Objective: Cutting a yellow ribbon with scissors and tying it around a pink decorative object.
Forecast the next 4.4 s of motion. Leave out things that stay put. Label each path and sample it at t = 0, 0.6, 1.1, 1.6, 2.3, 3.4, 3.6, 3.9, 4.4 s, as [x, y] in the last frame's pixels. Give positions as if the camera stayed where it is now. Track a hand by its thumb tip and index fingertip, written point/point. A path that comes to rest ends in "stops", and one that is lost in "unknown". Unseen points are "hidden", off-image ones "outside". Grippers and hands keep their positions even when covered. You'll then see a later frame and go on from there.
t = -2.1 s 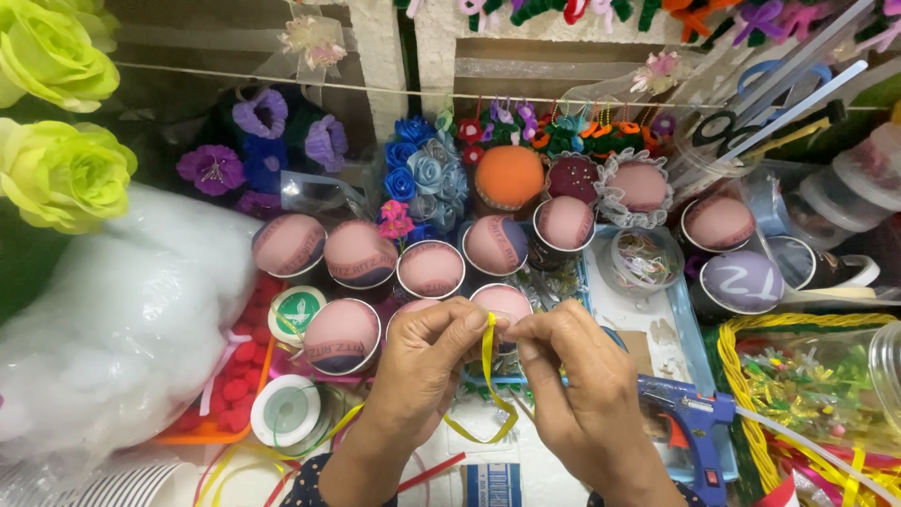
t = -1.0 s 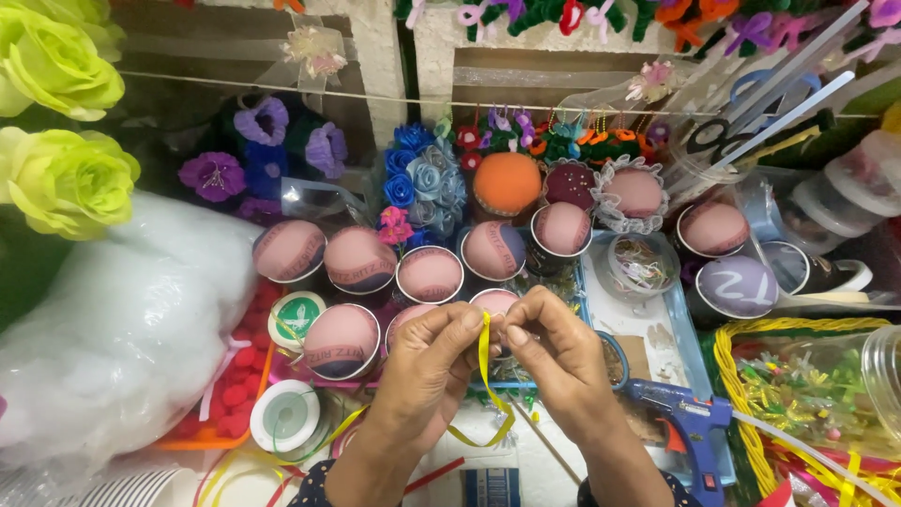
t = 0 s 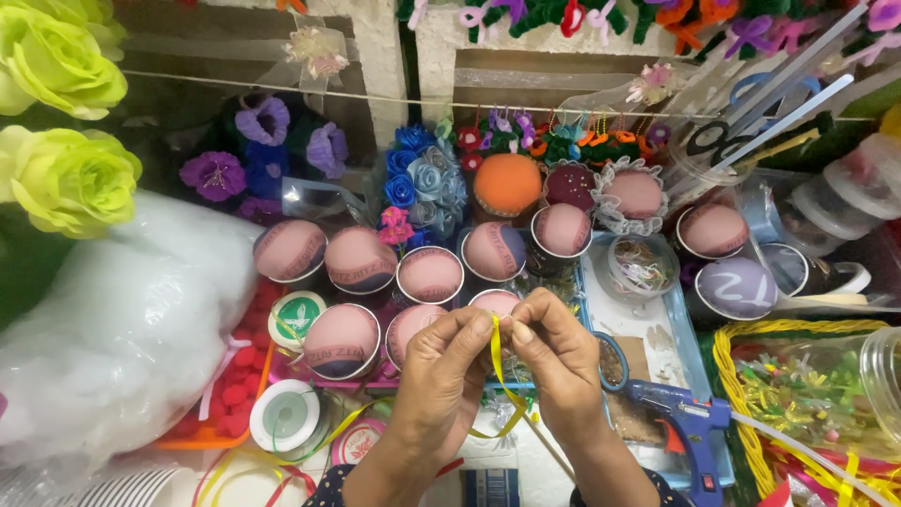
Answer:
short yellow ribbon: [501, 377] [496, 376] [498, 379] [500, 373] [516, 464] outside outside outside outside
sewing needle with white thread: hidden [527, 272] [496, 315] hidden hidden [494, 469] stops
left hand: [488, 321]/[506, 326] [478, 318]/[488, 319] [483, 320]/[493, 323] [488, 322]/[495, 336] [518, 422]/[524, 422] [485, 480]/[489, 479] [484, 478]/[488, 478] [483, 480]/[488, 478] [491, 488]/[493, 488]
right hand: [515, 326]/[509, 337] [502, 325]/[499, 328] [505, 329]/[505, 349] [506, 331]/[508, 351] [516, 433]/[521, 439] [496, 490]/[494, 493] [494, 489]/[494, 492] [495, 488]/[492, 487] [515, 484]/[507, 459]

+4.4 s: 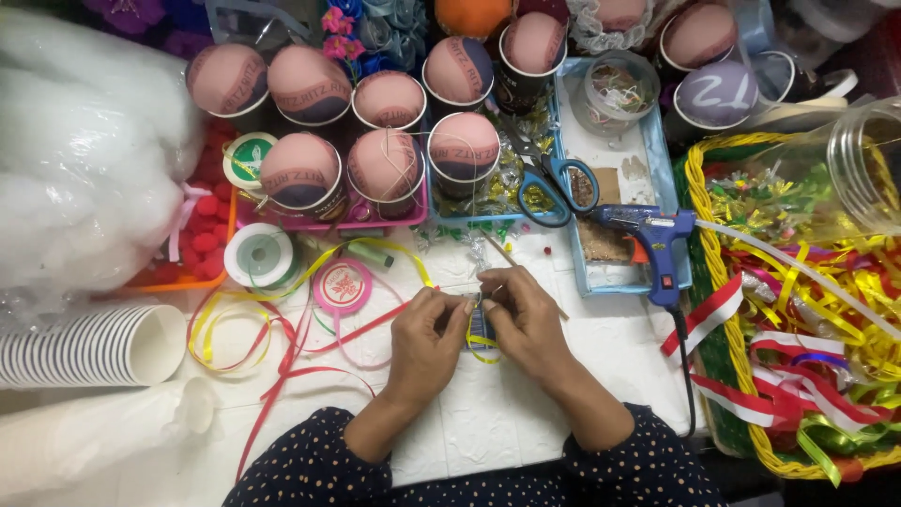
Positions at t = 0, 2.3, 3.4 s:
short yellow ribbon: [472, 335] [453, 248] [439, 248]
left hand: [466, 305]/[468, 306] [464, 187]/[478, 199] [449, 185]/[457, 192]
right hand: [489, 301]/[481, 281] [629, 412]/[613, 335] [464, 173]/[467, 179]

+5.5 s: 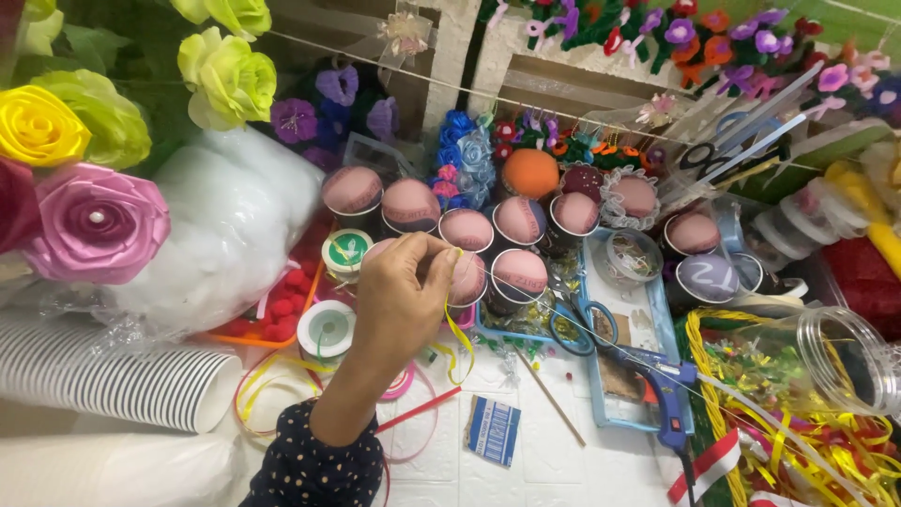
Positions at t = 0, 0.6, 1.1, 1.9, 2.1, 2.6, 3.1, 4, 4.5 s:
short yellow ribbon: [458, 331] [475, 338] [496, 337] [512, 346] [512, 346] [510, 341] [516, 339] [523, 335] [515, 336]
sewing needle with white thread: hidden hidden [546, 300] [526, 302] [527, 301] [533, 306] [531, 300] hidden hidden
left hand: [449, 249]/[455, 257] [491, 281]/[493, 291] [495, 286]/[507, 294] [512, 303]/[521, 301] [513, 302]/[523, 302] [510, 300]/[519, 299] [515, 303]/[523, 301] [518, 307]/[523, 303] [513, 306]/[515, 310]

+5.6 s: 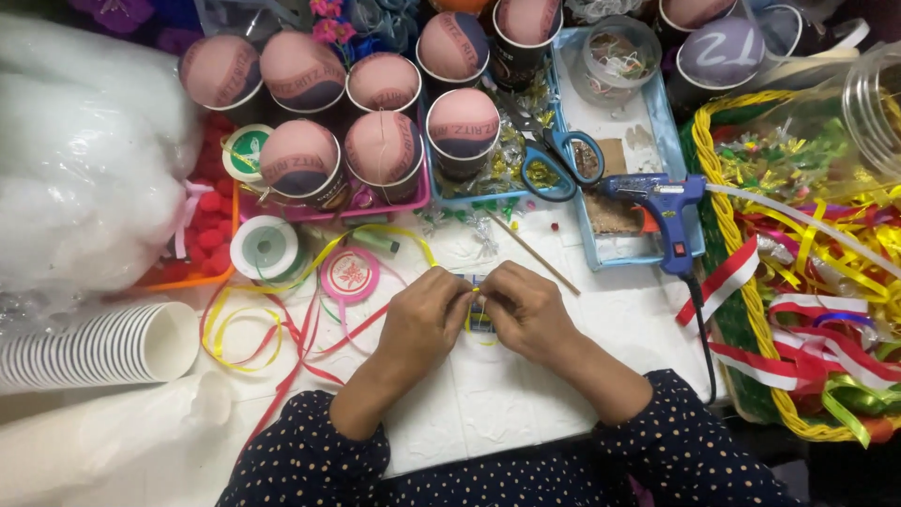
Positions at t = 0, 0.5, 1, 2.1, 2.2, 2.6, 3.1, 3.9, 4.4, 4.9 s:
short yellow ribbon: [476, 321] [477, 327] [483, 325] [466, 313] [458, 301] [438, 313] [435, 305] [440, 309] stops
left hand: [470, 293]/[469, 294] [474, 298]/[471, 302] [479, 301]/[476, 307] [458, 285]/[465, 281] [442, 277]/[449, 272] [423, 272]/[431, 264] [416, 269]/[417, 258] [432, 285]/[431, 270] [427, 280]/[428, 266] [423, 280]/[425, 271]
right hand: [485, 293]/[480, 296] [487, 296]/[484, 303] [494, 300]/[486, 306] [476, 289]/[469, 292] [462, 280]/[459, 285] [453, 261]/[446, 266] [442, 273]/[440, 283] [454, 275]/[448, 282] [450, 273]/[445, 283] [447, 272]/[442, 277]

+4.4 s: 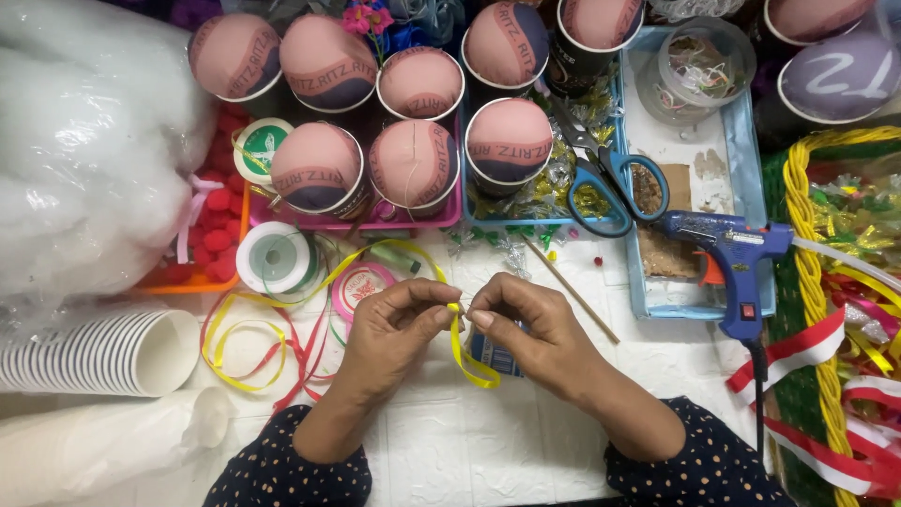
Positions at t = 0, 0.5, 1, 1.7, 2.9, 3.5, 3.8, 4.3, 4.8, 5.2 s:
left hand: [450, 311]/[453, 293] [446, 307]/[449, 295] [449, 314]/[446, 299] [448, 314]/[449, 300] [454, 319]/[458, 307] [455, 322]/[462, 308] [456, 321]/[463, 308] [450, 313]/[455, 298] stops

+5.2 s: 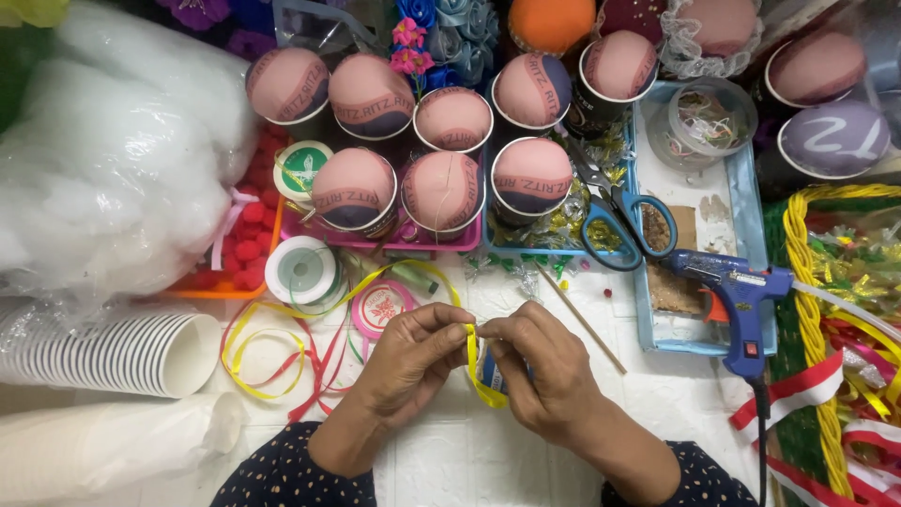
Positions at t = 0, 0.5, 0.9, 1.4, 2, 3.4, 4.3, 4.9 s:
short yellow ribbon: [473, 368] [473, 365] [477, 360] [479, 356] [476, 359] [481, 362] [507, 372] [507, 371]
left hand: [464, 332]/[471, 320] [463, 327]/[468, 318] [462, 327]/[468, 317] [462, 324]/[466, 314] [462, 324]/[467, 317] [470, 332]/[474, 321] [493, 351]/[503, 343] [493, 351]/[501, 342]
right hand: [496, 340]/[484, 332] [499, 340]/[483, 330] [499, 340]/[482, 327] [499, 339]/[482, 326] [494, 339]/[485, 327] [491, 341]/[489, 345] [512, 348]/[504, 359] [514, 349]/[507, 362]

